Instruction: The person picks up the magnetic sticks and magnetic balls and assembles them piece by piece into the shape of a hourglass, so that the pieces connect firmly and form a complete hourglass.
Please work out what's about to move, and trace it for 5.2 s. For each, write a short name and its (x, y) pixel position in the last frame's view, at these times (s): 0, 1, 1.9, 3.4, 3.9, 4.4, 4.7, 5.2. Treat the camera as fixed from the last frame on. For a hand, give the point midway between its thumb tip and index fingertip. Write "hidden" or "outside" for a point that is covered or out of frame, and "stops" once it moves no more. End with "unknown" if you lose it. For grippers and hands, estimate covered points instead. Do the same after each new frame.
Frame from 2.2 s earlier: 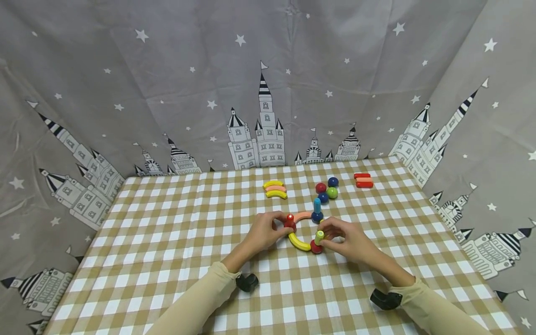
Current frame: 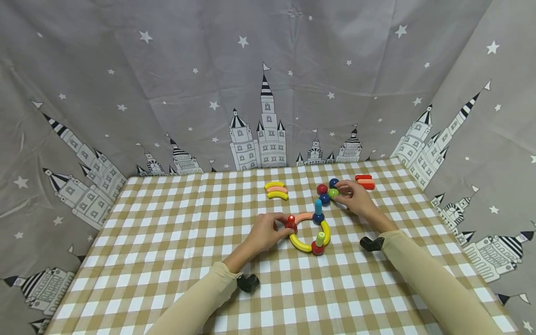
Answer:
green magnetic ball: (333, 194) (335, 195) (342, 199) (323, 231) (319, 227) (315, 222) stops
right hand: (324, 192) (325, 194) (330, 198) (312, 233) (308, 227) (303, 221) stops

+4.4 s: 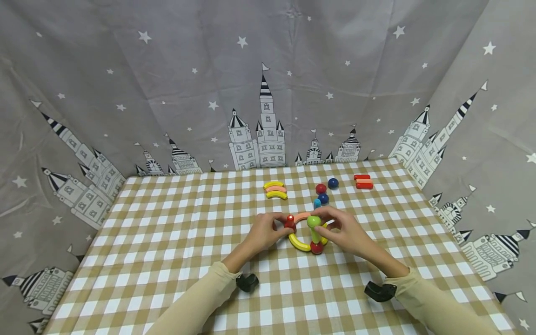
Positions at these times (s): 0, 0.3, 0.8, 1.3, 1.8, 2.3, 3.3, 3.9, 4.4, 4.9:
left hand: (283, 225) (282, 221) (285, 220) (290, 222) (292, 222) (292, 223) (292, 222) (292, 216) (289, 213) (300, 216)
right hand: (302, 221) (302, 220) (301, 220) (299, 219) (298, 218) (300, 217) (307, 204) (311, 212) stops

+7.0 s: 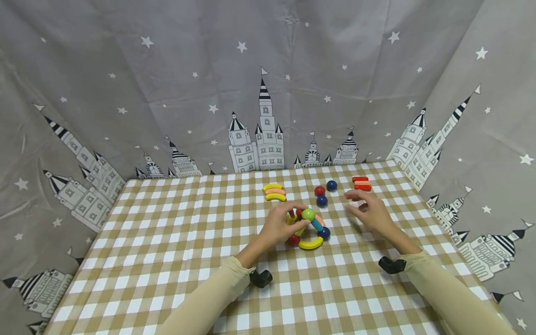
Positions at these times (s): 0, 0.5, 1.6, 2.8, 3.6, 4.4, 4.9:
red magnetic stick: (363, 187) (362, 188) (363, 192) (354, 193) (327, 203) (310, 207) (307, 207)
right hand: (335, 201) (347, 187) (349, 191) (340, 193) (316, 203) (298, 207) (296, 207)

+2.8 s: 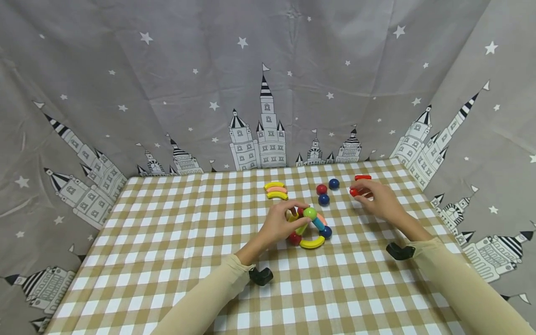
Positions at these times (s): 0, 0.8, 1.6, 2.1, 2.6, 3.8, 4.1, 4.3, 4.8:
red magnetic stick: (357, 193) (329, 203) (311, 207) stops
right hand: (342, 192) (318, 202) (299, 206) (297, 206) (298, 206) (354, 182) (356, 181) (354, 182) (346, 184)

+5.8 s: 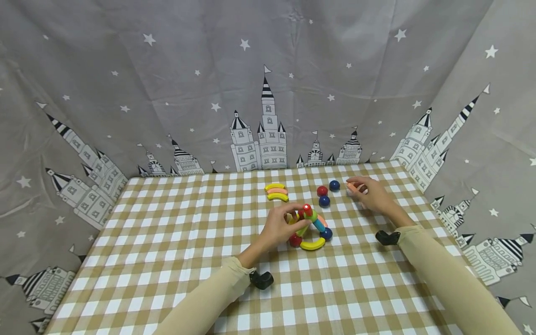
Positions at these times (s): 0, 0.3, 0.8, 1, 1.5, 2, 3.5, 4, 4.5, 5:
pink magnetic stick: (353, 188) (349, 186) (335, 201) (330, 203) (322, 208) stops
right hand: (337, 184) (335, 185) (324, 199) (321, 202) (313, 207) (310, 206) (319, 196) (312, 198) (313, 201) (317, 202)

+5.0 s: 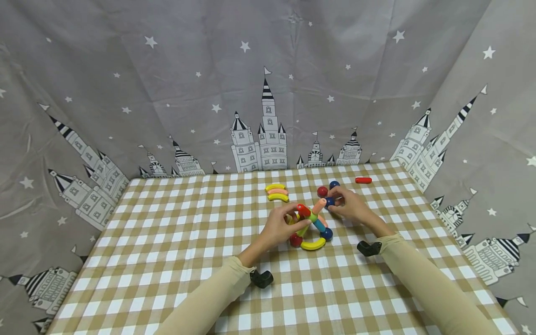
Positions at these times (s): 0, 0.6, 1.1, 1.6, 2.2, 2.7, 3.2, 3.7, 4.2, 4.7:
green magnetic ball: (312, 216) (312, 216) (312, 216) (311, 217) (310, 217) (310, 217) (310, 218) (313, 217) (322, 219) (322, 218)
red magnetic stick: (304, 211) (304, 211) (304, 211) (303, 211) (303, 211) (303, 212) (304, 211) (306, 211) (315, 212) (315, 213)
pink magnetic stick: (318, 207) (318, 207) (319, 207) (318, 206) (317, 208) (317, 208) (318, 207) (320, 207) (330, 208) (331, 208)
dark blue magnetic ball: (330, 202) (334, 197) (338, 194) (331, 194) (325, 198) (326, 198) (326, 198) (328, 197) (339, 199) (341, 199)
left hand: (298, 216) (299, 216) (298, 217) (298, 216) (297, 217) (298, 217) (297, 218) (300, 217) (310, 219) (309, 219)
right hand: (318, 202) (323, 199) (326, 196) (321, 195) (315, 198) (311, 200) (302, 212) (304, 213) (315, 214) (315, 213)

